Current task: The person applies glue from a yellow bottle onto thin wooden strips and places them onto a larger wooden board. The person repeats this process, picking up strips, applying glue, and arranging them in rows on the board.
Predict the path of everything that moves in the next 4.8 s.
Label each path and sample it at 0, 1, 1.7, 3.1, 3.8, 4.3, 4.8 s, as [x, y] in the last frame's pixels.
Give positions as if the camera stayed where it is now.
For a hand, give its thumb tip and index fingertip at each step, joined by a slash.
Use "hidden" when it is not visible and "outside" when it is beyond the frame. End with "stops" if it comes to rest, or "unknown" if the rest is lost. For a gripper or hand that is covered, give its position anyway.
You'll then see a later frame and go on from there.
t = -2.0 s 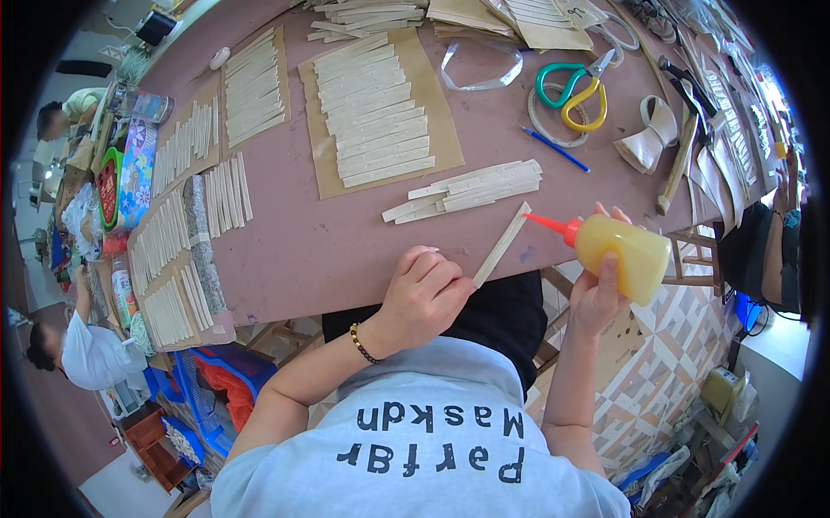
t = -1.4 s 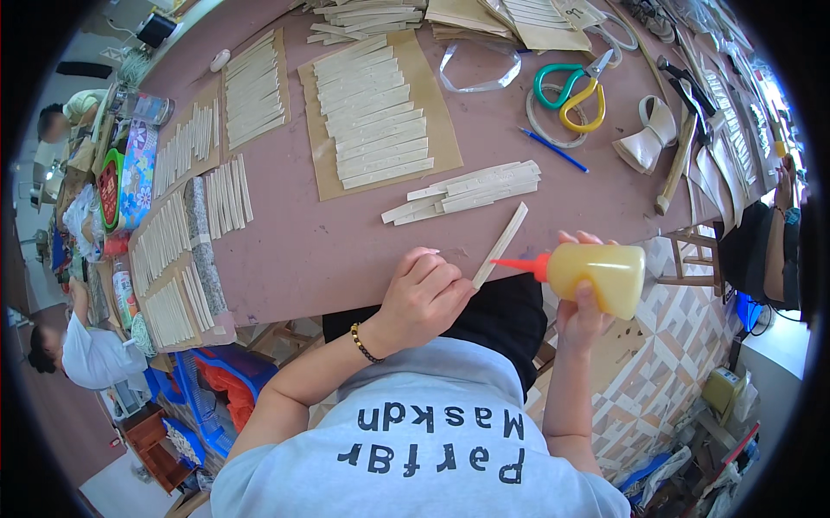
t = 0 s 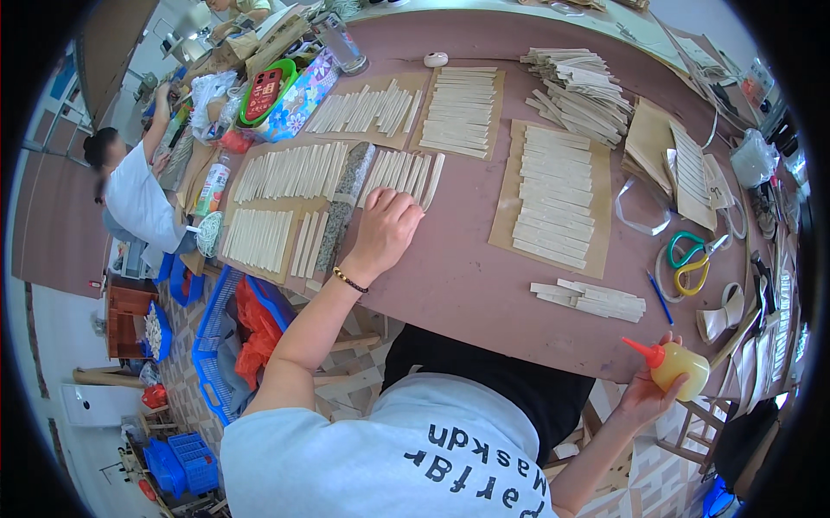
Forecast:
yellow glue bottle with red nozzle: [674, 368] [674, 370] [674, 373] [671, 385] [667, 386] [640, 401] [642, 399]
left hand: [420, 217]/[418, 215] [411, 224]/[410, 220] [563, 312]/[563, 303] [553, 375]/[566, 365] stops
right hand: [687, 377]/[683, 347] [686, 380]/[681, 347] [687, 386]/[682, 351] [673, 381]/[690, 368] [667, 385]/[685, 366] [631, 404]/[662, 376] [634, 402]/[663, 376]

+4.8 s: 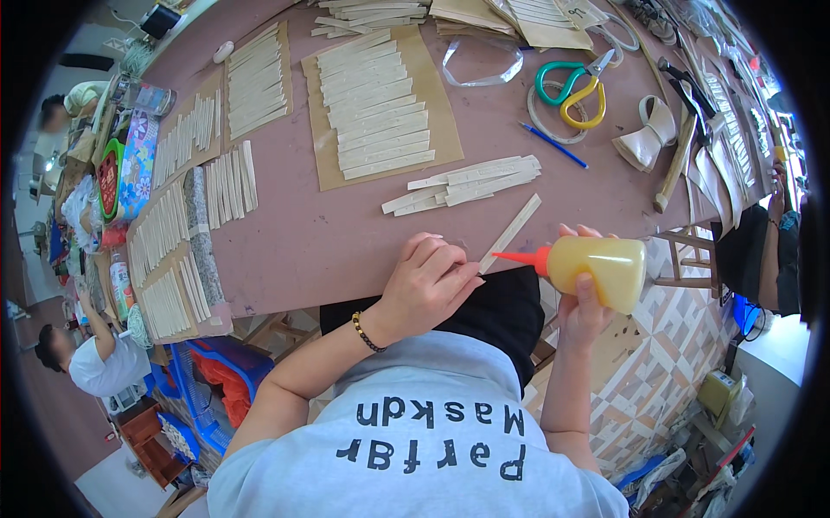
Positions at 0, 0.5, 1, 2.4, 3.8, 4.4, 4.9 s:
yellow glue bottle with red nozzle: [590, 269] [614, 250] [627, 231] [630, 204] [627, 212] [635, 250] hidden
thin wooden strip: [510, 233] [509, 234] [510, 234] [257, 166] stops
left hand: [474, 283]/[473, 272] [474, 285]/[474, 272] [475, 284]/[476, 273] [270, 202]/[264, 203] [451, 215]/[445, 206] [468, 284]/[470, 270] [464, 286]/[470, 268]
right hand: [578, 279]/[606, 231] [604, 249]/[631, 216] [626, 229]/[641, 202] [648, 211]/[624, 174] [650, 221]/[624, 183] [643, 251]/[641, 221] unknown

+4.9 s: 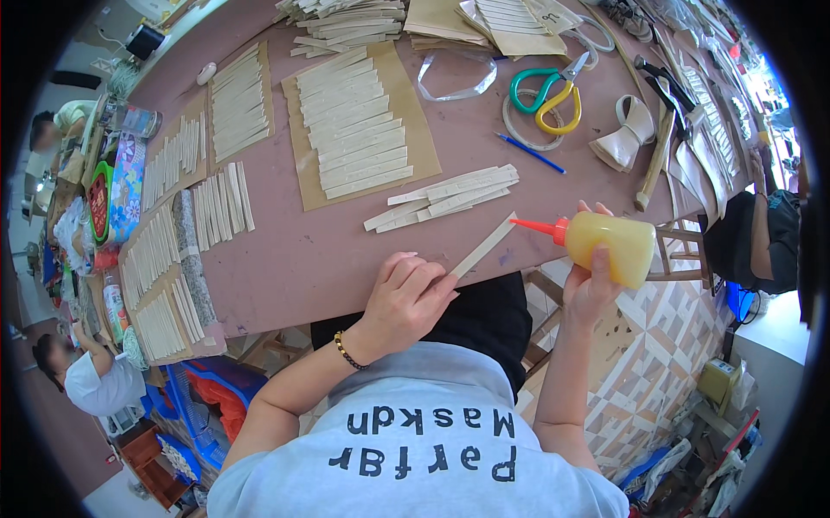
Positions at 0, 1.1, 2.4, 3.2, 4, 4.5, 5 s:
yellow glue bottle with red nozzle: hidden [563, 286] [626, 216] [610, 199] [612, 202] [611, 203] [611, 210]
thin wooden strip: [484, 247] [482, 250] [473, 250] [256, 185] [251, 191] stops
left hand: [450, 297]/[454, 279] [446, 294]/[445, 281] [452, 299]/[450, 294] [272, 218]/[266, 221] [264, 226]/[258, 230] [261, 233]/[257, 234] [439, 224]/[429, 220]

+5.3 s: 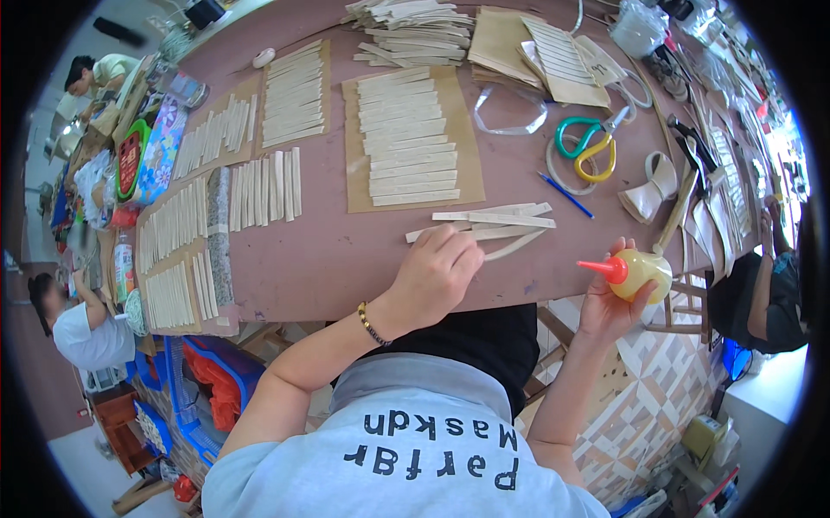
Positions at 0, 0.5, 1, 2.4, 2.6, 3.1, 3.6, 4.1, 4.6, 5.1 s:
yellow glue bottle with red nozzle: [637, 275] [618, 287] [609, 278] [560, 324] [565, 319] [584, 306] [628, 268] [622, 244] stops
thin wooden strip: [514, 246] [499, 276] [498, 275] [496, 277] [496, 277] [495, 278] [487, 291] [243, 277] [237, 273] [237, 272]
left hand: [473, 268]/[472, 263] [456, 326]/[465, 315] [454, 325]/[465, 315] [459, 320]/[459, 319] [458, 319]/[460, 318] [459, 317]/[460, 317] [452, 321]/[454, 321] [253, 313]/[248, 316] [254, 308]/[250, 309] [247, 308]/[244, 308]
right hand: [655, 287]/[639, 250] [626, 287]/[627, 261] [606, 275]/[621, 250] [542, 335]/[581, 286] [551, 328]/[587, 283] [573, 309]/[604, 273] [642, 272]/[626, 241] [637, 249]/[617, 218] [636, 247]/[619, 216] [642, 255]/[615, 218]

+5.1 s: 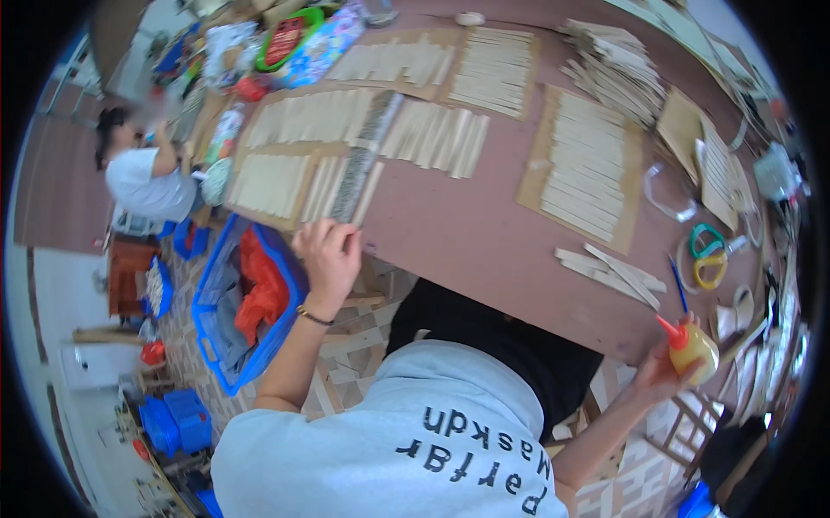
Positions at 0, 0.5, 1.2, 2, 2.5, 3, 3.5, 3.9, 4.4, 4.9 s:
yellow glue bottle with red nozzle: [691, 351] [688, 361] [681, 384] [674, 375] [649, 381] [644, 384] [662, 380] [683, 373] [692, 360] [699, 351]
thin wooden strip: hidden hidden [612, 321] [607, 322] [608, 324] [609, 323] [609, 324] [609, 325] [606, 327] [532, 294]
left hand: [355, 233]/[353, 232] [587, 279]/[586, 273] [562, 341]/[577, 333] [556, 345]/[570, 334] [556, 345]/[565, 336] [558, 344]/[567, 336] [561, 346]/[570, 335] [560, 346]/[570, 337] [556, 348]/[565, 342] [488, 306]/[496, 306]
right hand: [701, 365]/[695, 324] [700, 376]/[699, 341] [691, 390]/[693, 366] [675, 374]/[690, 356] [645, 383]/[671, 359] [638, 386]/[666, 360] [660, 379]/[682, 361] [683, 367]/[701, 355] [700, 366]/[701, 339] [708, 362]/[703, 325]

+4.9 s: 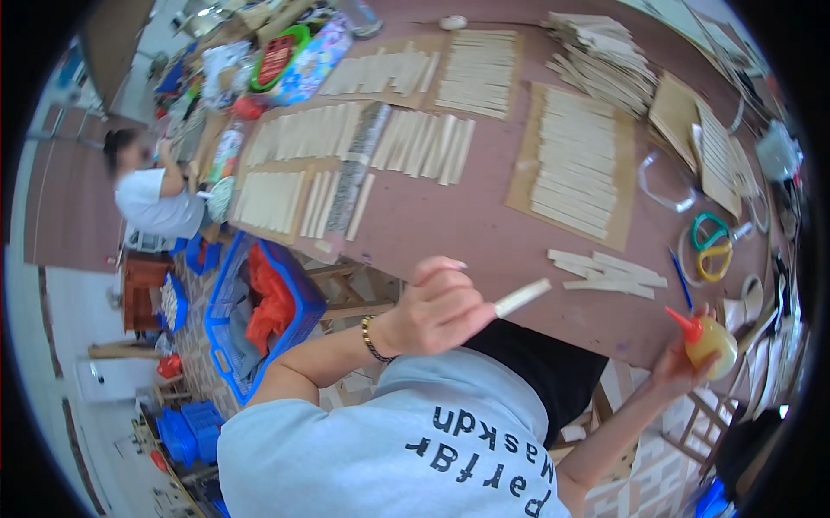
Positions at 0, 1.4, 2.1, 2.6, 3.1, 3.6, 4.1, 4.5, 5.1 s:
yellow glue bottle with red nozzle: [708, 346] [712, 341] [712, 341] [710, 346] [706, 350] [703, 351] [683, 379] stops
thin wooden strip: [521, 298] [368, 210] stops
thin wooden strip: hidden hidden hidden hidden hidden [604, 296] [602, 322] [599, 322] [595, 324]
left hand: [479, 312]/[485, 312] [360, 245]/[349, 246] [356, 245]/[334, 238] [361, 254]/[342, 239] [558, 293]/[565, 271] [565, 293]/[563, 289] [552, 346]/[563, 329] [543, 351]/[562, 336] [544, 343]/[559, 339]
right hand: [718, 358]/[712, 318] [718, 351]/[716, 315] [718, 351]/[715, 315] [717, 355]/[713, 317] [716, 362]/[714, 324] [715, 364]/[711, 327] [691, 383]/[696, 356] [680, 372]/[697, 356] [676, 374]/[697, 356]

